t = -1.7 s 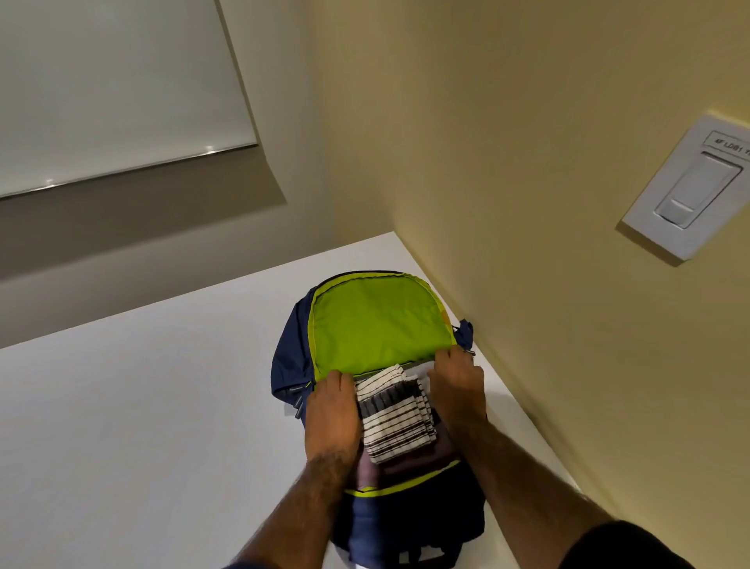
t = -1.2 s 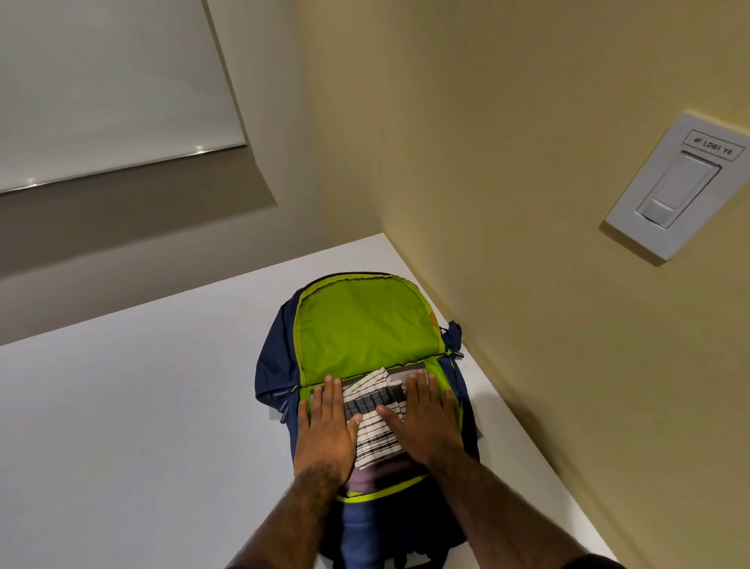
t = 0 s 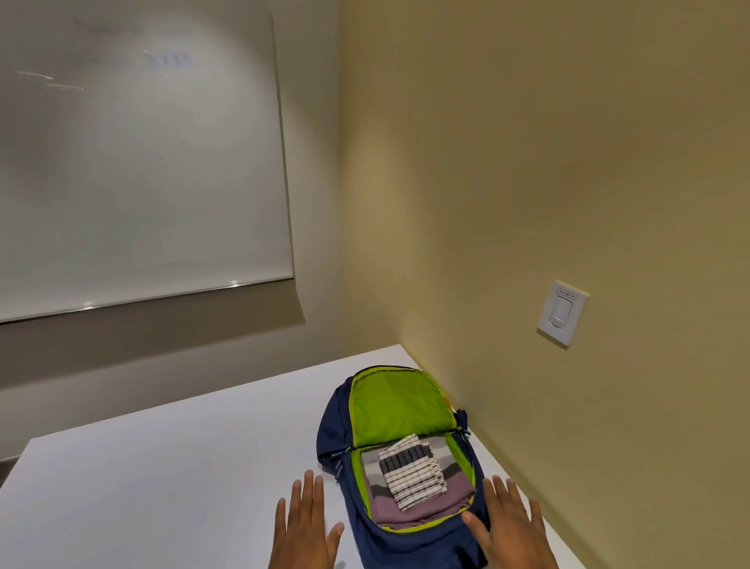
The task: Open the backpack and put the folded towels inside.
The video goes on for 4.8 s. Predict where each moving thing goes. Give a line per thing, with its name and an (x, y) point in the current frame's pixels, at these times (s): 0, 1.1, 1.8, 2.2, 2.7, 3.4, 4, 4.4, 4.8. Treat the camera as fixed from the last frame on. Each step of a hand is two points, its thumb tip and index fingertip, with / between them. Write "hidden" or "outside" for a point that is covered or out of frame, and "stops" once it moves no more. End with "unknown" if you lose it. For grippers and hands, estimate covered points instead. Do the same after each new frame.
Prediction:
navy backpack with green lettering: (404, 463) (404, 463) (404, 463) (406, 457) (413, 468) (404, 469) (404, 477) (392, 475) (389, 479)
left hand: (340, 504)/(319, 465) (395, 414)/(362, 394) (378, 375)/(361, 359) (371, 366)/(368, 365) (382, 374)/(382, 369) (407, 501)/(416, 493) (456, 443)/(443, 438) (451, 425)/(449, 410) (451, 428)/(448, 412)
right hand: (475, 508)/(486, 470) (483, 406)/(477, 394) (422, 376)/(425, 361) (418, 375)/(420, 358) (431, 374)/(431, 369) (484, 487)/(478, 474) (490, 459)/(489, 463) (475, 424)/(471, 424) (464, 426)/(462, 422)

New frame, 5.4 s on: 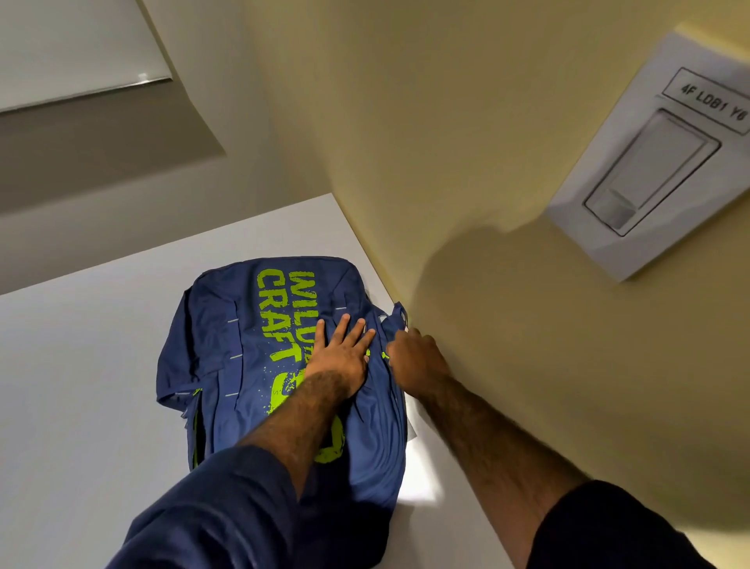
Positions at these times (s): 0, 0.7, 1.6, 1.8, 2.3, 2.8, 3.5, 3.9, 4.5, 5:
navy backpack with green lettering: (293, 393) (288, 391) (286, 394) (293, 389) (304, 405) (310, 398) (310, 399) (317, 398) (316, 405) (313, 407)
left hand: (367, 349)/(370, 322) (369, 353)/(376, 324) (401, 437)/(398, 443) (406, 427)/(405, 422) (235, 537)/(240, 543) (263, 567)/outside (183, 524)/(185, 527) (168, 448)/(174, 446) (167, 394)/(153, 377) (239, 406)/(217, 392)
right hand: (397, 354)/(394, 349) (426, 510)/(418, 496) (383, 567)/(374, 549) outside (343, 539)/(351, 536) (307, 538)/(308, 534) (293, 514)/(297, 528) (313, 520)/(315, 514) (307, 544)/(316, 531) (324, 437)/(340, 385)

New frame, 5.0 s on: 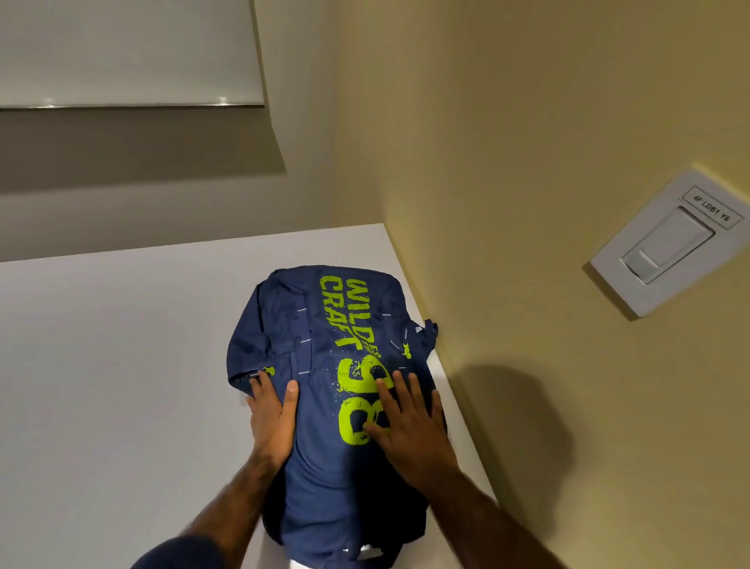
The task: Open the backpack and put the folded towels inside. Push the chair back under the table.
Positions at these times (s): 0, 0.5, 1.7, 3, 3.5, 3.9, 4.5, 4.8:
navy backpack with green lettering: (340, 405) (365, 393) (382, 332) stops
left hand: (296, 380)/(272, 368) (333, 370)/(302, 363) outside unknown
right hand: (369, 417)/(383, 380) (395, 415)/(408, 393) (33, 324)/(158, 279) unknown

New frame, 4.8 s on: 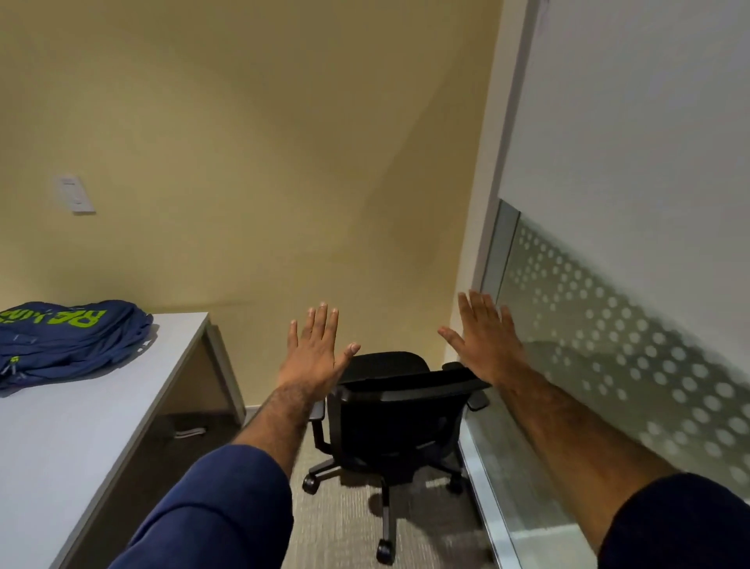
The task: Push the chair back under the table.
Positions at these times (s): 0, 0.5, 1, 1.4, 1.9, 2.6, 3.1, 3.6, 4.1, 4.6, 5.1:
black office chair: (393, 417) (393, 417) (390, 413) (390, 421) (386, 427) (360, 433) (318, 443) (274, 459) (249, 467) (230, 458) (216, 451)
left hand: (355, 342)/(333, 308) (385, 360)/(365, 336) (390, 354)/(372, 338) (392, 360)/(367, 351) (386, 370)/(358, 361) (353, 381)/(319, 375) (279, 395)/(242, 394) (228, 422)/(184, 422) (200, 427)/(153, 434) (172, 414)/(121, 431) (158, 395)/(107, 420)
right hand: (443, 326)/(465, 294) (461, 337)/(468, 319) (456, 351)/(465, 338) (454, 355)/(462, 344) (450, 360)/(456, 352) (413, 364)/(420, 352) (363, 366)/(369, 354) (310, 379)/(317, 367) (280, 380)/(287, 367) (244, 363)/(251, 353) (222, 349)/(225, 341)

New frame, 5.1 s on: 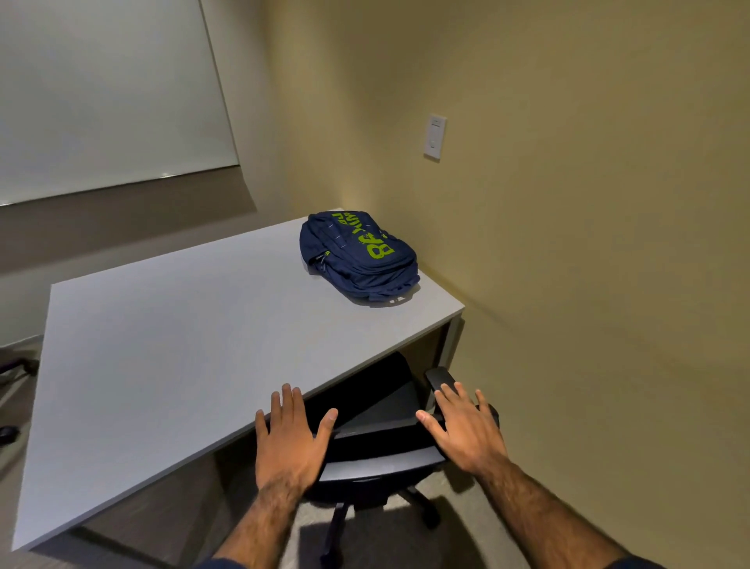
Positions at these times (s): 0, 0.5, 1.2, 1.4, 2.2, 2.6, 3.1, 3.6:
black office chair: (373, 446) (409, 408) (416, 389) (415, 388) (412, 386) (410, 379) (405, 370) (399, 365)
left hand: (330, 411)/(292, 387) (364, 378)/(314, 365) (368, 362)/(323, 351) (366, 360)/(322, 350) (367, 354)/(322, 347) (366, 346)/(322, 339) (362, 337)/(320, 332) (354, 332)/(312, 326)
right hand: (422, 410)/(438, 388) (438, 361)/(441, 336) (436, 339)/(437, 317) (435, 338)/(436, 316) (433, 332)/(433, 313) (431, 324)/(430, 305) (424, 316)/(425, 298) (417, 315)/(421, 297)

